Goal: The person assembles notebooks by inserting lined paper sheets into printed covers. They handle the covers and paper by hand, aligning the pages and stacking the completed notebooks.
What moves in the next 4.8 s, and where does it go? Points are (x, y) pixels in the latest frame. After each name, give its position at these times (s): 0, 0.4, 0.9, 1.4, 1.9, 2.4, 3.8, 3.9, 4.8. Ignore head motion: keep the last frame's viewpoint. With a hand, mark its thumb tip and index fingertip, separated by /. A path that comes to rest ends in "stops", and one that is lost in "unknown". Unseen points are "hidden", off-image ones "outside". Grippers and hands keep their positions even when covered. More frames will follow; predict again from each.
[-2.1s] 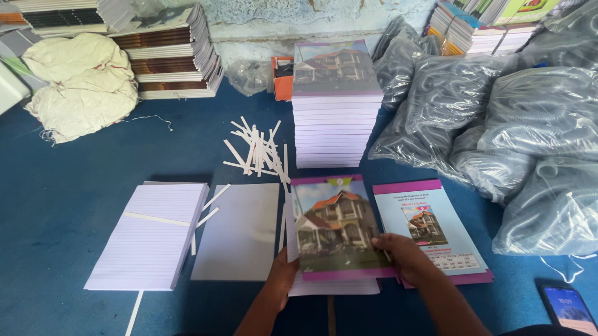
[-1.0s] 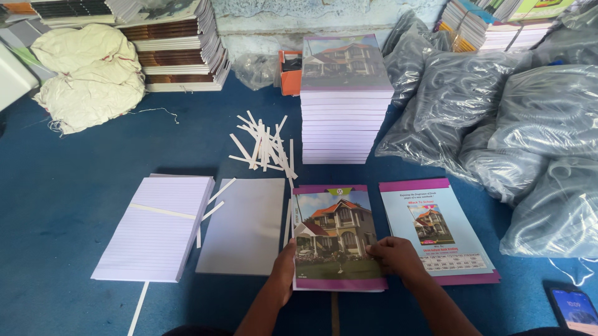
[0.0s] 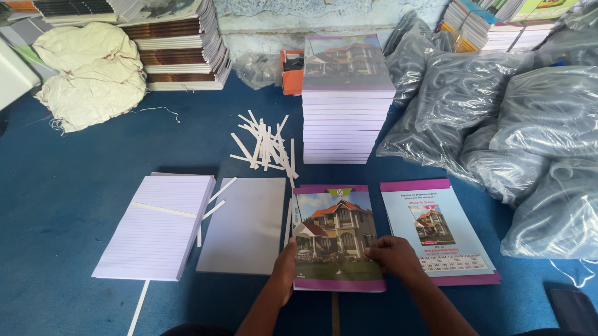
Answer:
purple-edged front cover with house picture: (337, 236) (337, 237) (335, 239) (336, 237) (337, 236) (338, 237) (340, 235) (340, 235) (307, 209)
light blue printed back cover: (436, 229) (436, 229) (436, 229) (436, 229) (436, 229) (436, 229) (435, 228) (434, 227) (406, 200)
left hand: (292, 240)/(300, 247) (293, 242)/(293, 246) (292, 243)/(295, 245) (304, 239)/(304, 245) (311, 251)/(308, 245) (312, 250)/(309, 241) (315, 249)/(312, 240) (315, 249)/(311, 241) (285, 228)/(281, 218)
right hand: (367, 250)/(373, 254) (366, 251)/(373, 256) (363, 254)/(377, 258) (364, 254)/(379, 245) (364, 254)/(378, 245) (387, 238)/(399, 231) (416, 246)/(420, 243) (420, 239)/(418, 237) (440, 207)/(447, 193)

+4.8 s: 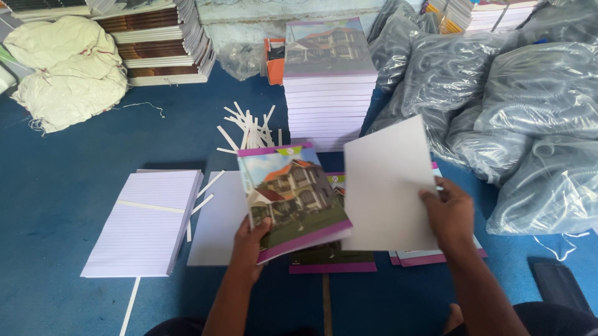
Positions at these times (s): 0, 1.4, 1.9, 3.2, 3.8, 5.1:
purple-edged front cover with house picture: (292, 200) (328, 217) (334, 218) (337, 226) (335, 222) (334, 228)
light blue printed back cover: (390, 187) (370, 222) (372, 212) hidden hidden hidden
left hand: (270, 220)/(266, 210) (302, 233)/(299, 225) (308, 234)/(304, 221) (313, 236)/(313, 228) (311, 237)/(311, 229) (278, 242)/(272, 231)
right hand: (422, 192)/(428, 178) (374, 230)/(375, 218) (378, 227)/(368, 220) (366, 232)/(368, 223) (365, 228)/(362, 225) (359, 234)/(363, 227)

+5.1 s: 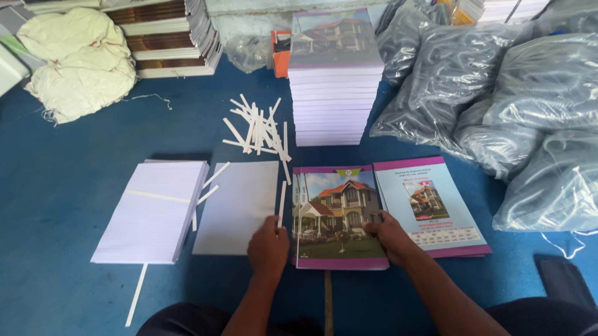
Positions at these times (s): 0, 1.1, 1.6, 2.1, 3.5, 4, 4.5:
translucent plastic sheet: (237, 207) (236, 206) (239, 205) (310, 205) (333, 213) (335, 213) (338, 216)
left hand: (283, 228)/(276, 218) (269, 243)/(257, 231) (266, 222)/(258, 214) (323, 232)/(313, 219) (316, 243)/(313, 228) (285, 234)/(276, 225) (300, 243)/(291, 230)

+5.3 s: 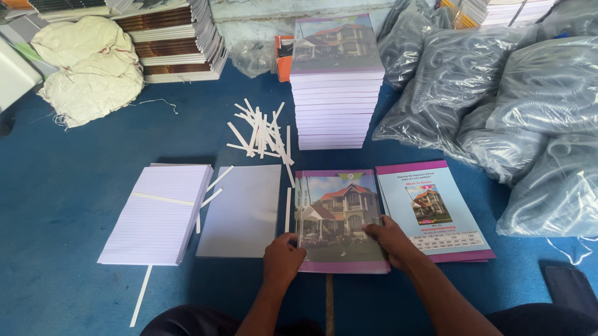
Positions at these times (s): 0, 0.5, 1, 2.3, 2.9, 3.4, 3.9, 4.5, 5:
purple-edged front cover with house picture: (340, 220) (341, 220) (346, 209) (332, 209) (338, 210) (340, 208) (338, 209) (338, 207) (339, 213)
bundle of lined paper: hidden hidden hidden (317, 194) (333, 195) (336, 190) (334, 188) (334, 183) (335, 188)
translucent plastic sheet: (340, 220) (341, 220) (346, 209) (332, 209) (338, 210) (340, 208) (338, 209) (338, 207) (339, 213)
left hand: (302, 251)/(297, 238) (303, 253)/(300, 238) (298, 243)/(294, 237) (300, 222)/(296, 208) (300, 227)/(293, 207) (295, 221)/(277, 198) (287, 219)/(282, 204) (284, 213)/(287, 205) (289, 215)/(287, 203)
right hand: (363, 227)/(368, 221) (364, 227)/(370, 221) (365, 212)/(372, 198) (357, 198)/(340, 183) (379, 205)/(382, 173) (384, 201)/(386, 191) (391, 200)/(386, 192) (390, 200)/(385, 193) (390, 208)/(385, 200)

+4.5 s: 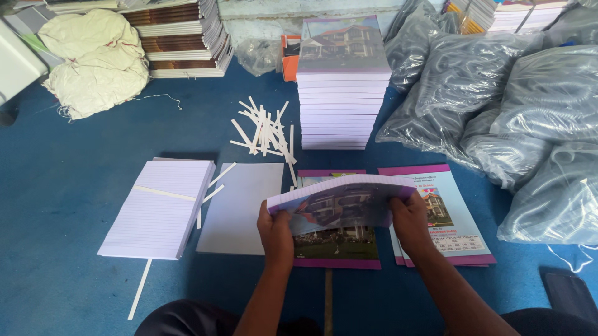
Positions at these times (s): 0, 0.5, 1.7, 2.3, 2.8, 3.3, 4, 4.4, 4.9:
purple-edged front cover with house picture: (340, 206) (340, 212) (341, 208) (327, 211) (334, 211) (338, 190) (354, 184) (352, 189) (351, 190)
bundle of lined paper: (336, 182) (337, 187) (338, 184) (311, 192) (309, 194) (329, 154) (351, 136) (352, 147) (351, 149)
translucent plastic sheet: (340, 206) (340, 212) (341, 208) (327, 211) (334, 211) (338, 190) (354, 184) (352, 189) (351, 190)
left hand: (286, 211)/(289, 202) (291, 212)/(289, 201) (288, 209)/(289, 200) (289, 209)/(292, 203) (288, 211)/(290, 202) (287, 207)/(262, 191) (319, 190)/(313, 179) (316, 193)/(309, 183) (315, 198)/(306, 180)
right hand: (393, 201)/(387, 194) (391, 208)/(386, 200) (395, 201)/(398, 174) (328, 221)/(322, 161) (337, 205)/(337, 199) (352, 182)/(348, 171) (374, 190)/(373, 189) (367, 196)/(366, 196) (368, 197)/(373, 187)

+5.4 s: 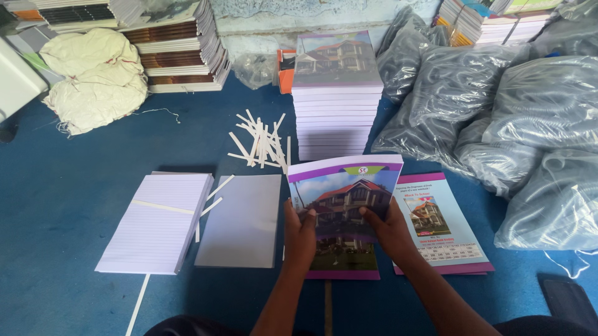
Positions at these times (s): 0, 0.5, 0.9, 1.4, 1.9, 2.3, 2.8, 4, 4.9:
purple-edged front cover with house picture: (345, 203) (344, 206) (346, 208) (343, 205) (343, 212) (343, 212) (343, 211) (341, 172) (345, 61)
translucent plastic sheet: (345, 203) (344, 206) (346, 208) (343, 205) (343, 212) (343, 212) (343, 211) (341, 172) (345, 61)
left hand: (313, 208)/(293, 190) (313, 222)/(292, 208) (314, 220)/(297, 207) (312, 222)/(292, 205) (305, 234)/(292, 214) (301, 239)/(293, 223) (300, 240)/(294, 226) (299, 230)/(301, 215) (297, 121)/(296, 113)
right hand: (363, 210)/(370, 199) (363, 219)/(369, 209) (365, 223)/(369, 211) (363, 221)/(366, 210) (368, 233)/(370, 217) (369, 236)/(370, 217) (371, 237)/(369, 224) (388, 230)/(381, 219) (402, 113)/(399, 106)

